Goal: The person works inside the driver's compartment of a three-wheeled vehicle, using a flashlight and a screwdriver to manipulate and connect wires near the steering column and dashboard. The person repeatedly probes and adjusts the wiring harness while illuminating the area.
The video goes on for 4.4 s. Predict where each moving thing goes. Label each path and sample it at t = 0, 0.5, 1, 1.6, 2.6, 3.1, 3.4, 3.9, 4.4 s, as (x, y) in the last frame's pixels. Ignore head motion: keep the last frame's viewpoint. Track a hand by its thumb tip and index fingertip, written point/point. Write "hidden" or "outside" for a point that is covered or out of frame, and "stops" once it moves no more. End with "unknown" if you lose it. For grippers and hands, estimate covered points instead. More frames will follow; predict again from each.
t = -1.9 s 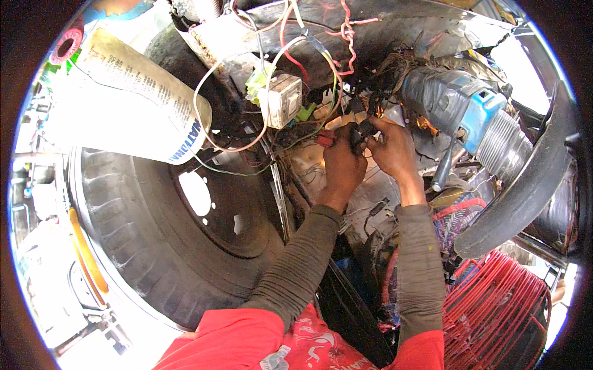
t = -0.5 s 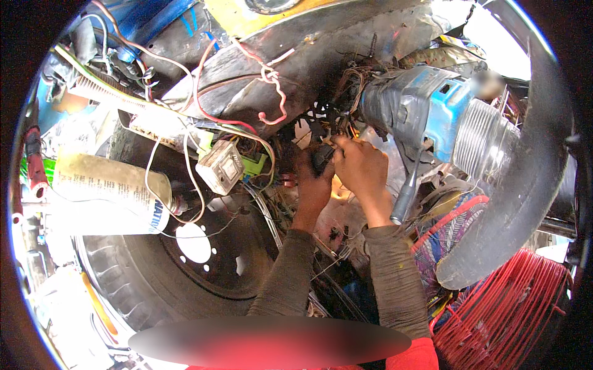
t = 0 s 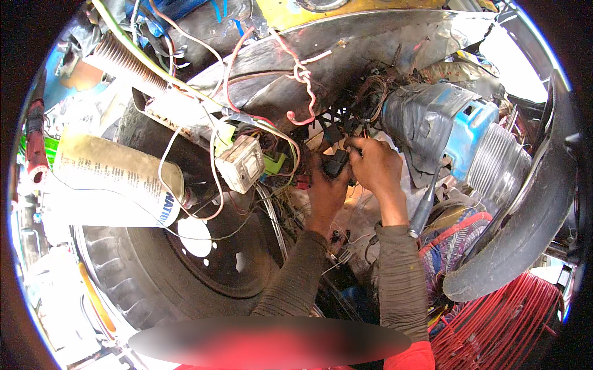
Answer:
black relay: (333, 166) (327, 166) (329, 167) (323, 174) (331, 167) (367, 209) (445, 284) (466, 279) hidden
black wired relay socket: (341, 156) (337, 155) (339, 156) (344, 159) (342, 157) (344, 164) (359, 166) (359, 166) hidden
left hand: (346, 169)/(322, 154) (347, 174)/(332, 157) (346, 171)/(334, 161) (346, 175)/(334, 163) (346, 173)/(334, 159) (329, 179)/(326, 161) (373, 205)/(368, 205) outside outside
right hand: (352, 150)/(352, 144) (348, 151)/(350, 145) (349, 150)/(351, 145) (354, 151)/(354, 144) (352, 153)/(351, 150) (357, 199)/(360, 186) (440, 274)/(454, 267) (466, 271)/(480, 267) (447, 258)/(457, 253)

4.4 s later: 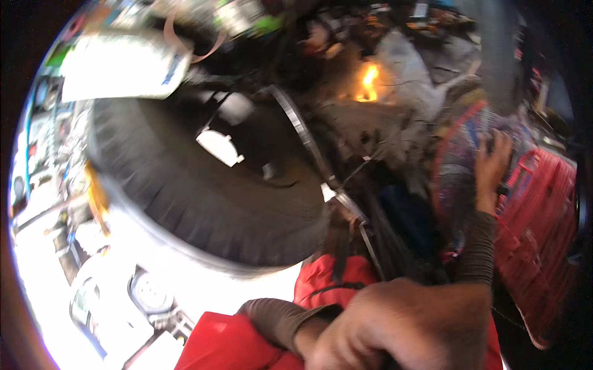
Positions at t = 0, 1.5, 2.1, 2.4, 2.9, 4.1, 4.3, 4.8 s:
black relay: hidden (382, 79) (381, 83) (379, 79) (380, 64) (377, 63) (377, 58) (378, 57)
left hand: outside (362, 33)/(352, 32) (368, 40)/(361, 37) (364, 28)/(364, 33) (368, 27)/(368, 30) (365, 35)/(362, 33) (367, 31)/(366, 30) (368, 31)/(368, 34)
right hand: (482, 136)/(492, 130) (370, 80)/(379, 70) (372, 86)/(381, 74) (373, 76)/(379, 68) (392, 64)/(385, 61) (373, 62)/(376, 64) (376, 62)/(376, 59) (374, 60)/(374, 57)

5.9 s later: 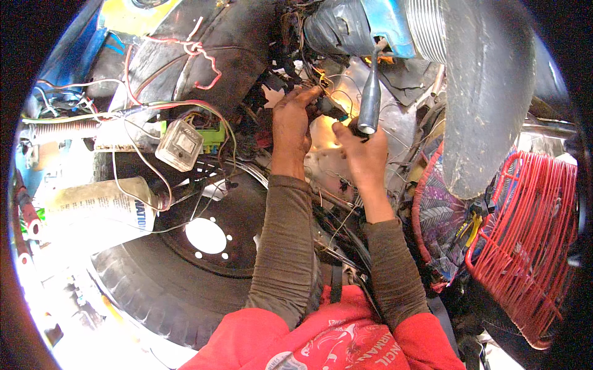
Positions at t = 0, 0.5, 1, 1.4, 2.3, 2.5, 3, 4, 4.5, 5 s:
black relay: (355, 128) (335, 125) (347, 127) (352, 127) (334, 118) (318, 128) (345, 162) (346, 153) (337, 138) (329, 125)
black wired relay socket: (332, 108) (325, 107) (337, 109) (340, 110) (325, 103) (316, 104) hidden hidden hidden hidden
left hand: (313, 94)/(318, 90) (319, 94)/(323, 93) (318, 95)/(317, 88) (326, 102)/(323, 92) (320, 104)/(310, 95) (317, 99)/(308, 98) (293, 91)/(295, 92) (285, 117)/(285, 100) (294, 111)/(293, 96) (307, 103)/(307, 92)
right hand: (337, 130)/(348, 122) (326, 122)/(335, 99) (333, 124)/(343, 102) (339, 121)/(347, 103) (326, 119)/(333, 102) (327, 117)/(326, 99) (350, 133)/(341, 129) (326, 146)/(330, 133) (333, 129)/(329, 122) (328, 105)/(321, 106)

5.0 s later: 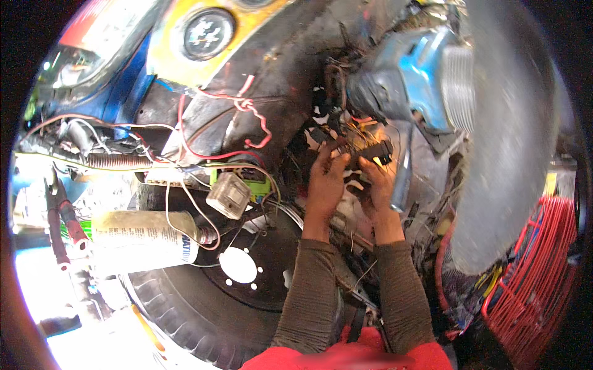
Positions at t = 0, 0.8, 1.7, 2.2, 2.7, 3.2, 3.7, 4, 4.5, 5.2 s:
black relay: (365, 178) (372, 179) (369, 179) (370, 178) (367, 179) (370, 182) (373, 184) (378, 181) (386, 175) (392, 174)
left hand: (346, 156)/(347, 144) (354, 145)/(348, 134) (349, 148)/(350, 143) (350, 151)/(346, 149) (348, 147)/(347, 147) (349, 147)/(349, 146) (332, 135)/(337, 137) (332, 135)/(336, 137) (342, 140)/(350, 144) (350, 143)/(348, 143)
right hand: (365, 158)/(359, 157) (368, 163)/(367, 163) (367, 161)/(367, 158) (366, 161)/(368, 159) (364, 158)/(365, 156) (364, 154)/(364, 152) (366, 185)/(371, 175) (363, 179)/(373, 169) (369, 173)/(378, 164) (378, 168)/(378, 161)

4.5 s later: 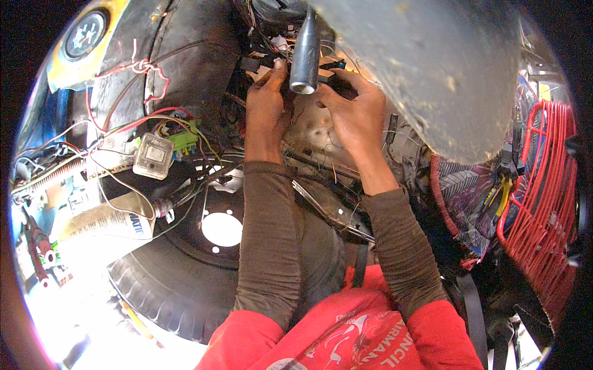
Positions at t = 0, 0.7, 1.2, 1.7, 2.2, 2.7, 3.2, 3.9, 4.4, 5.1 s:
black relay: (339, 85) (341, 81) (343, 80) (331, 79) (331, 75) (336, 81) (317, 83) (495, 144) (491, 154) hidden
black wired relay socket: hidden (298, 78) (301, 71) (311, 70) (314, 70) (319, 71) hidden hidden hidden hidden
long black fuse box: hidden hidden hidden hidden hidden hidden (298, 78) (303, 70) (306, 71) (271, 72)
left hand: (281, 65)/(293, 67) (291, 65)/(290, 66) (295, 62)/(294, 62) (295, 65)/(297, 58) (300, 71)/(297, 57) (303, 63)/(299, 59) (289, 64)/(296, 67) (255, 68)/(274, 63) (261, 64)/(276, 61) (257, 78)/(261, 68)
right hand: (318, 89)/(330, 78) (323, 78)/(324, 73) (326, 78)/(326, 77) (332, 82)/(333, 77) (329, 81)/(333, 81) (334, 83)/(337, 77) (312, 99)/(323, 73) (485, 142)/(499, 132) (464, 149)/(484, 130) (273, 85)/(271, 58)

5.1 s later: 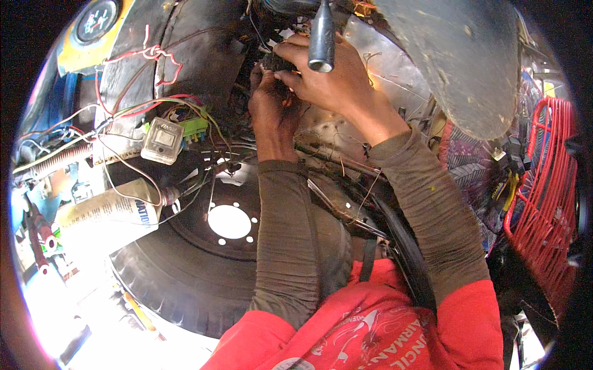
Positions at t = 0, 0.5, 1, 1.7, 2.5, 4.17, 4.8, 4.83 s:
long black fuse box: (281, 63) (277, 65) (268, 67) (334, 53) (329, 51) (319, 66) stops
screwdriver-like probe tool: hidden hidden hidden hidden hidden (552, 127) (400, 211) (392, 211)
left hand: (267, 69)/(270, 59) (266, 66)/(268, 60) (265, 69)/(262, 58) (312, 52)/(310, 48) (316, 55)/(309, 51) (284, 56)/(288, 63) (279, 60)/(282, 70) (278, 61)/(280, 71)
right hand: (284, 75)/(281, 48) (285, 74)/(280, 49) (279, 73)/(274, 50) (348, 60)/(337, 37) (343, 65)/(327, 41) (541, 121)/(547, 118) (419, 225)/(392, 184) (409, 229)/(382, 186)

